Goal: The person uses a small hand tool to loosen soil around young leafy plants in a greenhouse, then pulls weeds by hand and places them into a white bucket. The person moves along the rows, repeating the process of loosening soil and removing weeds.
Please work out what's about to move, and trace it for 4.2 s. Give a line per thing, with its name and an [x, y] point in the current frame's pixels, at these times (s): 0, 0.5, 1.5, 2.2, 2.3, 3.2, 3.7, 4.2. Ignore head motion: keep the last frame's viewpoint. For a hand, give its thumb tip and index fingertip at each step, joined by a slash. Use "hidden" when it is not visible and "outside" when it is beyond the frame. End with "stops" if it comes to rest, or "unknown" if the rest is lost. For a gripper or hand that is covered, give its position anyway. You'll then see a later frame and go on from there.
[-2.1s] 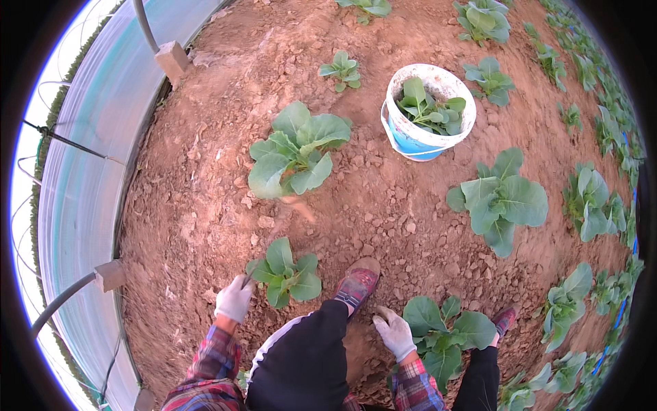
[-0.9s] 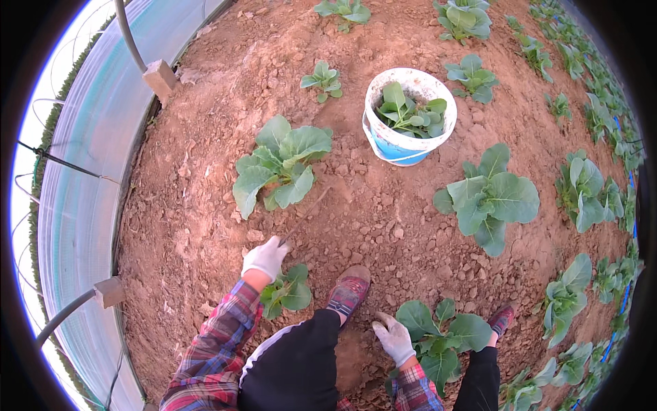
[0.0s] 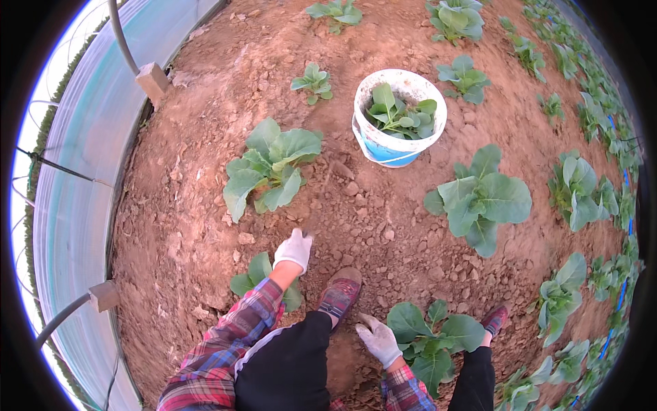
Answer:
small hand hoe: [315, 209] [316, 210] [357, 231] [392, 267] [392, 265] [395, 271] [392, 273] [400, 274]
small green leaf: hidden hidden [284, 194] [260, 199] [257, 199] [256, 200] [370, 107] hidden
left hand: [308, 244]/[304, 239] [313, 246]/[305, 243] [284, 181]/[283, 168] [290, 186]/[289, 183] [287, 182]/[285, 179] [285, 190]/[285, 190] [366, 122]/[367, 102] [273, 199]/[269, 199]
right hand: [357, 327]/[361, 315] [361, 323]/[365, 310] [356, 271]/[363, 262] [406, 301]/[412, 286] [405, 298]/[412, 281] [409, 302]/[417, 286] stops

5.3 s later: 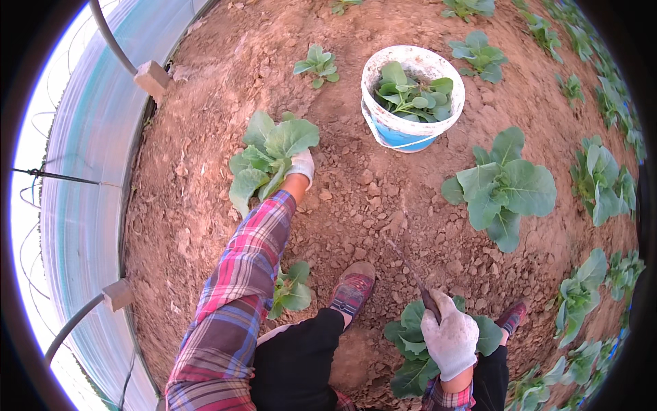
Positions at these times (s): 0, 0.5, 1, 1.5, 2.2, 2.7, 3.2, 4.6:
small hand hoe: [414, 273] [415, 275] [404, 275] [408, 277] [408, 275] [423, 215] [381, 288] [404, 261]
leafy shoot with long pale stems: hidden hidden hidden [361, 86] [419, 99] stops
left hand: [299, 159]/[295, 146] [302, 169]/[300, 160] [295, 152]/[294, 151] [376, 66]/[373, 62] [367, 296]/[361, 290] [366, 302]/[358, 299] [372, 300]/[356, 298] [372, 298]/[358, 297]
right hand: [428, 311]/[433, 294] [432, 312]/[438, 294] [423, 310]/[430, 293] [426, 311]/[432, 293] [424, 322]/[431, 300] [408, 245]/[421, 230] [377, 329]/[387, 313] [400, 295]/[409, 280]

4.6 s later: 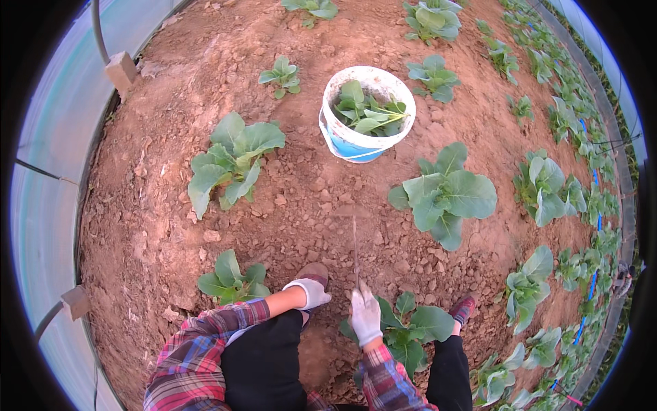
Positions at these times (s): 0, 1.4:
small hand hoe: [356, 262] [383, 305]
left hand: [327, 299]/[314, 299] [276, 308]/[278, 308]
right hand: [354, 293]/[361, 279] [381, 333]/[386, 319]

